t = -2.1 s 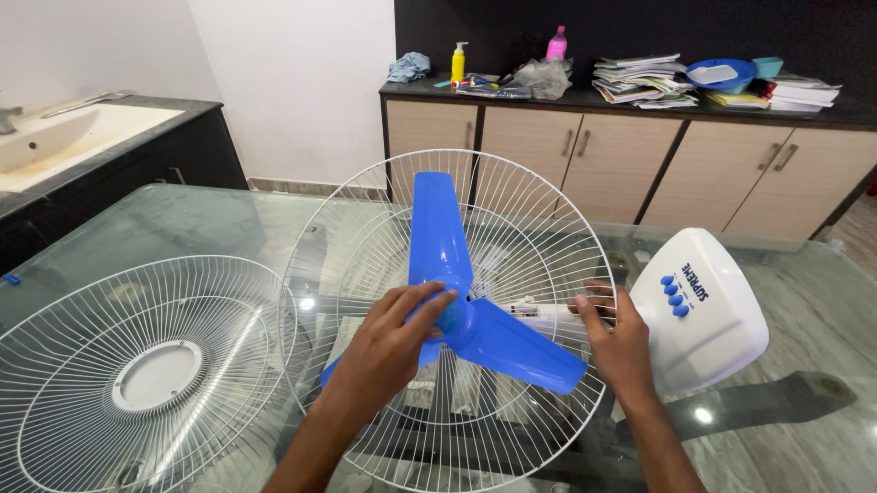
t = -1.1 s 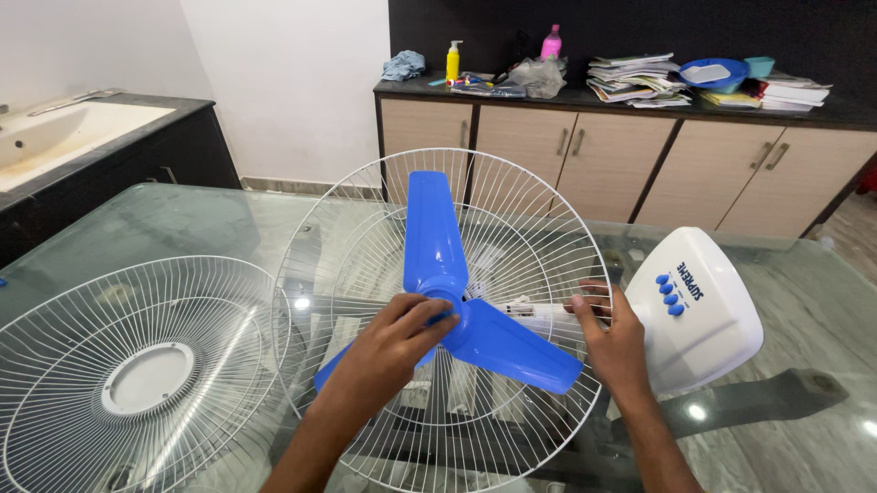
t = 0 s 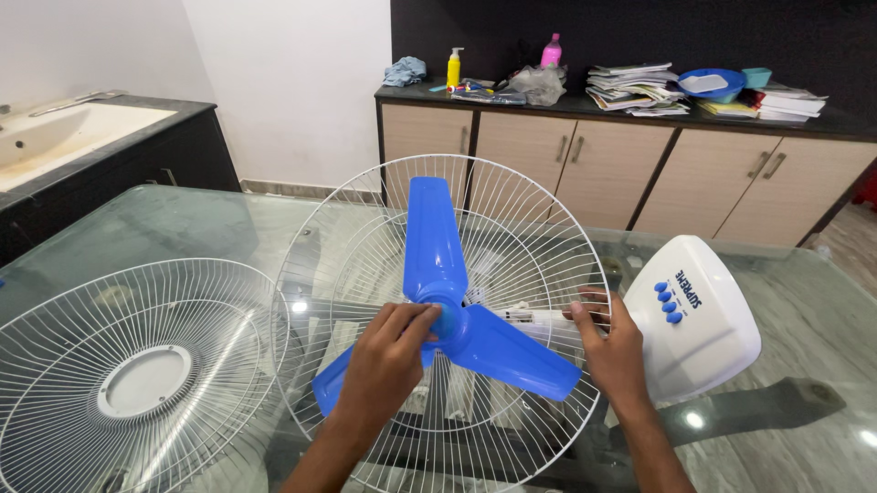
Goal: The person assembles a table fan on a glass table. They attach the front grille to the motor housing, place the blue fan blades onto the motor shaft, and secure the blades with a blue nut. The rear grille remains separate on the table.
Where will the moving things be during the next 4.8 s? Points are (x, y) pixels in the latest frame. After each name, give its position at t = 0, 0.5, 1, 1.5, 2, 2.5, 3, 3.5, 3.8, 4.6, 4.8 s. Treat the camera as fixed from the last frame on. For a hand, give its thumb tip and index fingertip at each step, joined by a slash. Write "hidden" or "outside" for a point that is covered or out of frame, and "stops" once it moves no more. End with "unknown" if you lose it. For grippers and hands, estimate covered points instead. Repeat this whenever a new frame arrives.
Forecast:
left hand: (430, 335)/(434, 311) (432, 341)/(446, 313) (449, 340)/(424, 330) (435, 351)/(459, 322) (439, 340)/(420, 330) (426, 346)/(456, 315) (443, 338)/(424, 336) (422, 343)/(448, 310) (424, 333)/(416, 329) (442, 337)/(422, 327) (424, 331)/(432, 309)

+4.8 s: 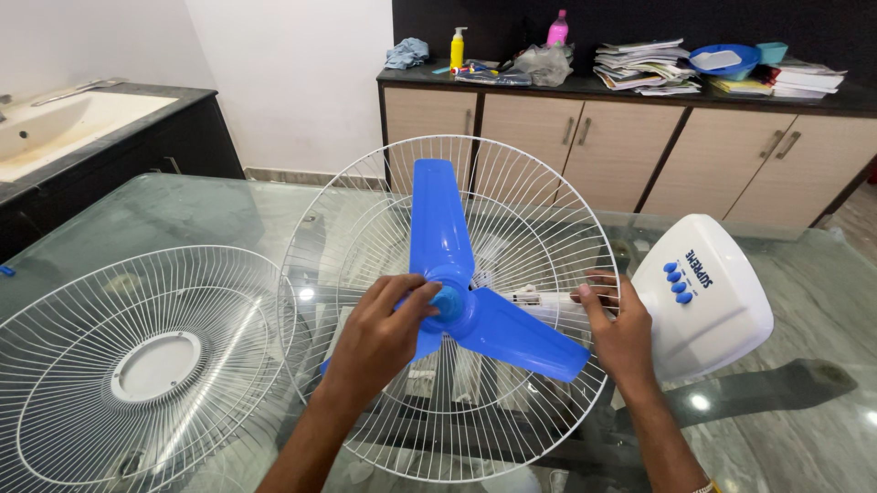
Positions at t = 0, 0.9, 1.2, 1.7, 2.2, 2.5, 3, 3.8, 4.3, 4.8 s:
left hand: (429, 313)/(436, 291) (457, 316)/(439, 297) (458, 321)/(438, 287) (464, 314)/(430, 306) (447, 325)/(456, 301) (462, 314)/(427, 314) (454, 321)/(433, 304) (458, 321)/(428, 310) (439, 321)/(459, 297) (469, 316)/(433, 303)

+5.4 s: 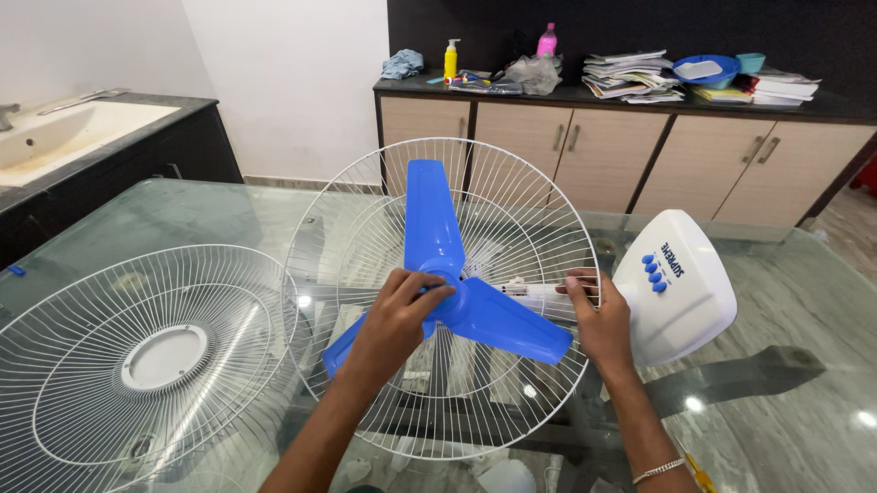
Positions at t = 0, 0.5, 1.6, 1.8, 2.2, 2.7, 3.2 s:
white table fan with blue blades: (476, 301) (475, 301) (479, 299) (479, 295) (488, 276) (500, 265) (503, 261)
blue blade nut: (436, 288) (436, 291) (455, 228) stops
left hand: (425, 312)/(450, 290) (439, 320)/(441, 277) (302, 284)/(297, 260) (302, 276)/(293, 249) (318, 238)/(324, 230) (339, 228)/(345, 230) (320, 277)/(312, 260)
right hand: (570, 279)/(569, 274) (619, 276)/(592, 266) (672, 306)/(731, 265) (670, 303)/(728, 263) (673, 287)/(732, 250) (680, 275)/(740, 243) (686, 275)/(759, 242)

